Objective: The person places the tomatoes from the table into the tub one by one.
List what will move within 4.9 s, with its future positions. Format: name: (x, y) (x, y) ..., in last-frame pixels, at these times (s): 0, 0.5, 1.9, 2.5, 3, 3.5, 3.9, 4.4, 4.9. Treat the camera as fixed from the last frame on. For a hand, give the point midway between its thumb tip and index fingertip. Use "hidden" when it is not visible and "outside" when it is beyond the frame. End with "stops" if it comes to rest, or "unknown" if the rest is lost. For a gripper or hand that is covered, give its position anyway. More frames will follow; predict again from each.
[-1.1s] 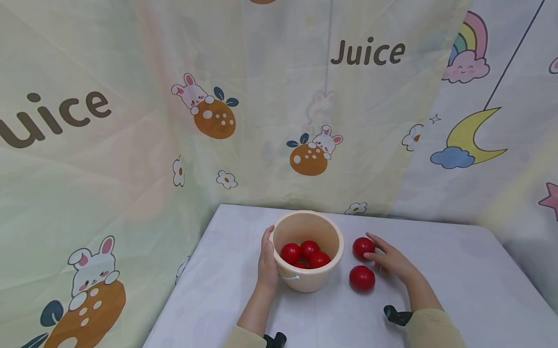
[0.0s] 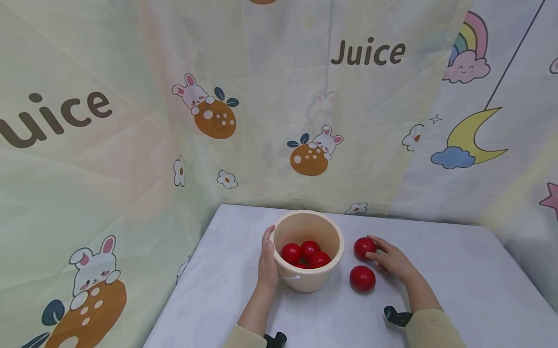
red tomato: (365, 249) (366, 238) (329, 211) (313, 221) (303, 235) (296, 244) (298, 253) stops
right hand: (370, 246) (371, 236) (335, 209) (316, 219) (304, 234) (297, 243) (295, 241) (301, 236) (329, 225)

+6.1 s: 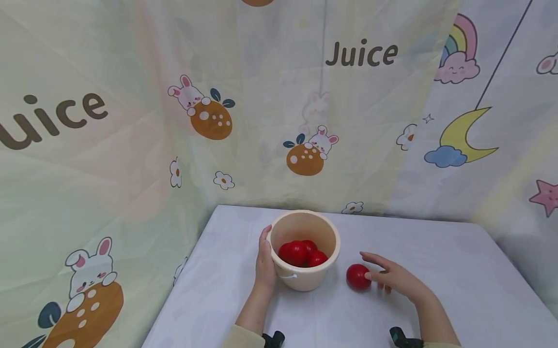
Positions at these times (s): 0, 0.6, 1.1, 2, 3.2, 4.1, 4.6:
red tomato: (358, 277) (359, 277) (358, 277) (360, 259) (329, 219) (305, 233) (313, 239)
right hand: (366, 265) (364, 272) (362, 274) (366, 257) (334, 217) (306, 231) (301, 229)

